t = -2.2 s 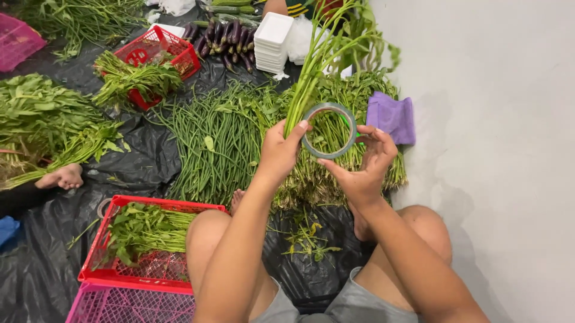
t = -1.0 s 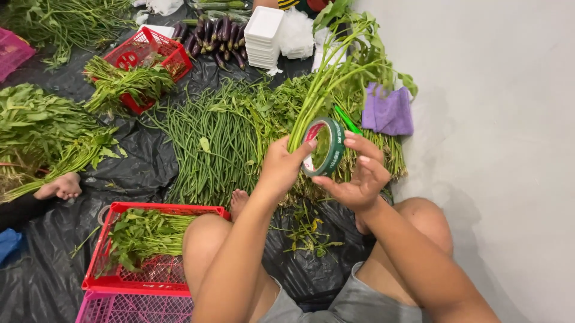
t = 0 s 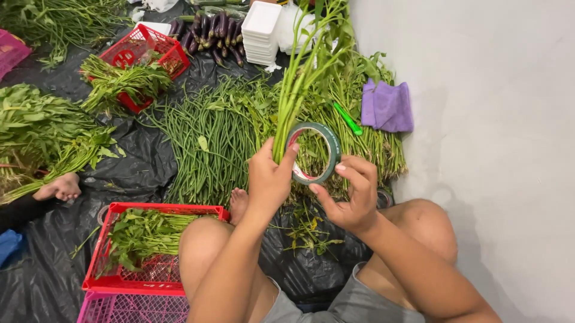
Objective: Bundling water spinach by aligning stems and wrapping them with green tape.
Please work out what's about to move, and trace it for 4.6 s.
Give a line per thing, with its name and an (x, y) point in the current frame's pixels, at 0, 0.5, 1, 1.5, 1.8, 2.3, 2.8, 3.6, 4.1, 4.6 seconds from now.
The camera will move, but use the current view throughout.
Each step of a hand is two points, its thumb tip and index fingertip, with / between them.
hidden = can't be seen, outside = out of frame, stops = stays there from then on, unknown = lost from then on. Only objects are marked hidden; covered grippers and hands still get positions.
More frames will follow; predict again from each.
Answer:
bunch of water spinach: (298, 79) (327, 104) (324, 124) (341, 95) (334, 91) (346, 83) (330, 87) (325, 81) stops
roll of green tape: (313, 153) (301, 169) (283, 176) (294, 178) (295, 171) (312, 168) (335, 171) stops
left hand: (301, 145)/(299, 148) (286, 151)/(283, 151) (277, 163)/(275, 159) (293, 163)/(292, 149) (292, 154)/(290, 142) (313, 146)/(310, 143) (328, 147)/(321, 147) (322, 145)/(312, 148) stops
right hand: (312, 191)/(341, 174) (317, 194)/(313, 180) (310, 188)/(300, 178) (309, 207)/(301, 145) (310, 198)/(310, 144) (323, 207)/(312, 131) (326, 147)/(330, 138) (331, 150)/(344, 141) (330, 147)/(351, 144) (332, 149)/(347, 146)

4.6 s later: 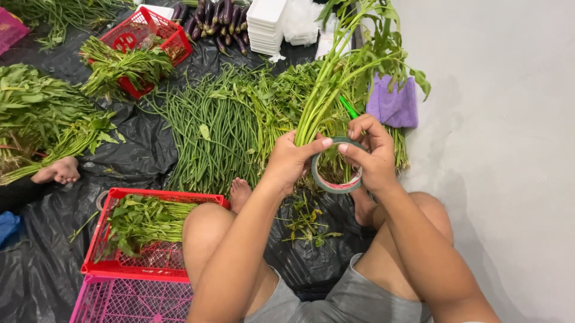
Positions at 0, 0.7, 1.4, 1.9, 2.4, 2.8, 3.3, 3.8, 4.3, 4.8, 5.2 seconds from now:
bunch of water spinach: (334, 74) (333, 76) (352, 103) (356, 98) (346, 111) (351, 136) (358, 138) (354, 122) (367, 107) (372, 106) (369, 100)
roll of green tape: (339, 165) (338, 164) (334, 168) (330, 169) (314, 173) (309, 188) (310, 191) (314, 180) (326, 179) stops
left hand: (330, 141)/(321, 143) (330, 137)/(319, 141) (318, 154)/(313, 145) (317, 155)/(306, 136) (297, 156)/(291, 149) (300, 169)/(295, 160) (304, 170)/(301, 162) (302, 161)/(301, 154) (315, 157)/(310, 154) stops
right hand: (339, 143)/(355, 140) (344, 141)/(351, 133) (328, 144)/(329, 139) (320, 148)/(327, 143) (340, 157)/(328, 149) (335, 170)/(332, 161) (333, 177)/(333, 168) (341, 170)/(330, 156) (338, 157)/(332, 153) (344, 163)/(343, 144) (354, 152)/(351, 122)

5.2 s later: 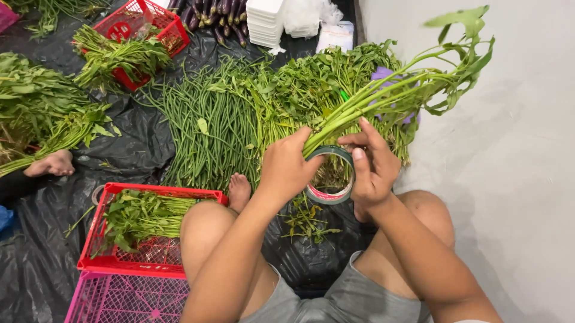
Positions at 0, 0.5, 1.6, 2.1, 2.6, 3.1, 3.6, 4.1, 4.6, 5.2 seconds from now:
bunch of water spinach: (376, 97) (374, 97) (381, 103) (380, 104) (383, 106) (406, 107) (410, 125) (407, 121) (404, 117) (396, 108)
right hand: (358, 152)/(357, 120) (356, 151)/(366, 113) (350, 156)/(344, 123) (352, 154)/(363, 119) (353, 154)/(352, 122) (366, 167)/(378, 127) (354, 169)/(373, 125) (349, 164)/(348, 159) (357, 161)/(360, 157) (353, 160)/(370, 130)

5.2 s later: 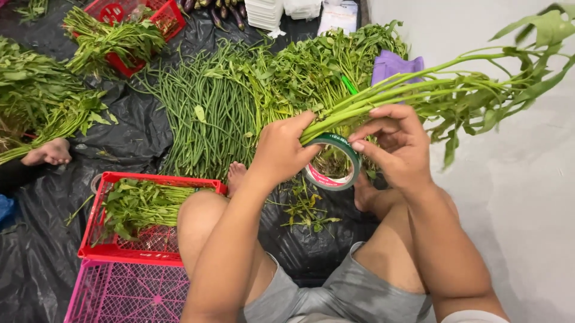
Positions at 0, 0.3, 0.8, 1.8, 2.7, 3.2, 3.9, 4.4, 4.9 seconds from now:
bunch of water spinach: (404, 92) (401, 91) (347, 77) (340, 102) (362, 126) (367, 138) (355, 148) (345, 152) (349, 153)
roll of green tape: (331, 162) (333, 162) (327, 150) (319, 167) (312, 176) (323, 167) (316, 157) (322, 169) (326, 174)
left hand: (319, 141)/(315, 132) (319, 140)/(316, 131) (319, 136)/(315, 128) (307, 137)/(306, 134) (308, 153)/(314, 139) (311, 141)/(311, 138) (309, 122)/(311, 125) (307, 127)/(308, 129) (301, 132)/(305, 133)
right hand: (357, 147)/(376, 116) (357, 142)/(368, 133) (404, 134)/(427, 128) (333, 156)/(339, 156) (323, 156)/(333, 166) (328, 146)/(338, 156) (323, 139)/(333, 145) (330, 142)/(342, 142) (322, 146)/(333, 148)

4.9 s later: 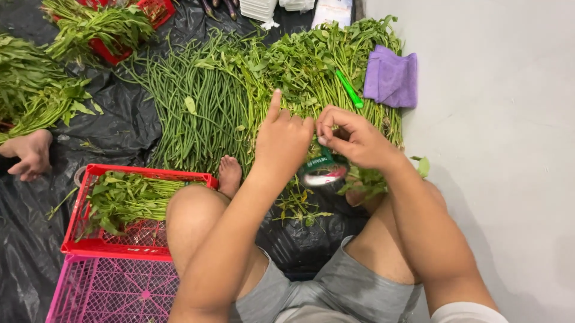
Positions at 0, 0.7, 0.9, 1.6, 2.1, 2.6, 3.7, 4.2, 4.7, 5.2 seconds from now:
bunch of water spinach: (346, 148) (344, 145) (346, 141) (335, 149) (336, 149) (339, 149) (347, 139) (347, 136) (345, 142) (344, 144)
roll of green tape: (323, 169) (328, 168) (313, 151) (306, 157) (312, 151) (313, 157) (319, 149) (315, 153) (320, 157) (319, 159)
right hand: (319, 140)/(330, 142) (324, 144)/(335, 150) (319, 140)/(330, 149) (315, 137)/(323, 146) (315, 138)/(323, 144) (314, 137)/(322, 142) (320, 126)/(333, 135) (318, 125)/(333, 137) (322, 125)/(335, 117) (329, 116)/(335, 111)

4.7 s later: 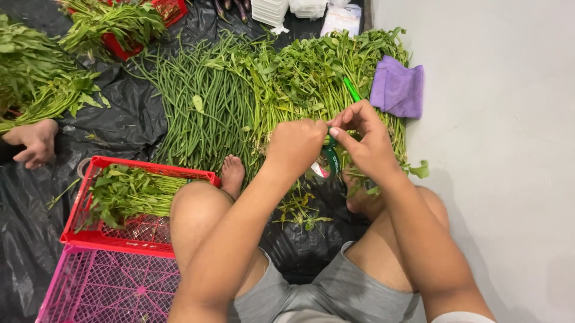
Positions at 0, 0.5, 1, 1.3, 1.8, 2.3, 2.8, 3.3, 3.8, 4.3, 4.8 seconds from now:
bunch of water spinach: (352, 148) (351, 150) (351, 112) (346, 89) (336, 88) (346, 98) (357, 103) (349, 113) (349, 128) (345, 161) (347, 160)
roll of green tape: (327, 161) (325, 163) (309, 141) (304, 132) (306, 134) (308, 138) (305, 141) (301, 134) (305, 159) (312, 174) (315, 174)
left hand: (312, 126)/(312, 136) (315, 129)/(315, 138) (289, 116)/(289, 116) (287, 118)/(283, 118) (282, 115)/(279, 114) (295, 124)/(290, 122) (292, 98)/(294, 132) (287, 99)/(289, 124) (303, 111)/(296, 132) (324, 131)/(305, 150) (327, 137)/(313, 149)
right hand: (330, 130)/(344, 123) (337, 122)/(344, 117) (330, 142)/(331, 136) (311, 151)/(310, 132) (321, 145)/(306, 145) (321, 146)/(309, 148) (314, 154)/(301, 154) (313, 145)/(301, 139) (331, 135)/(333, 129) (316, 118)/(310, 127) (312, 133)/(303, 131)

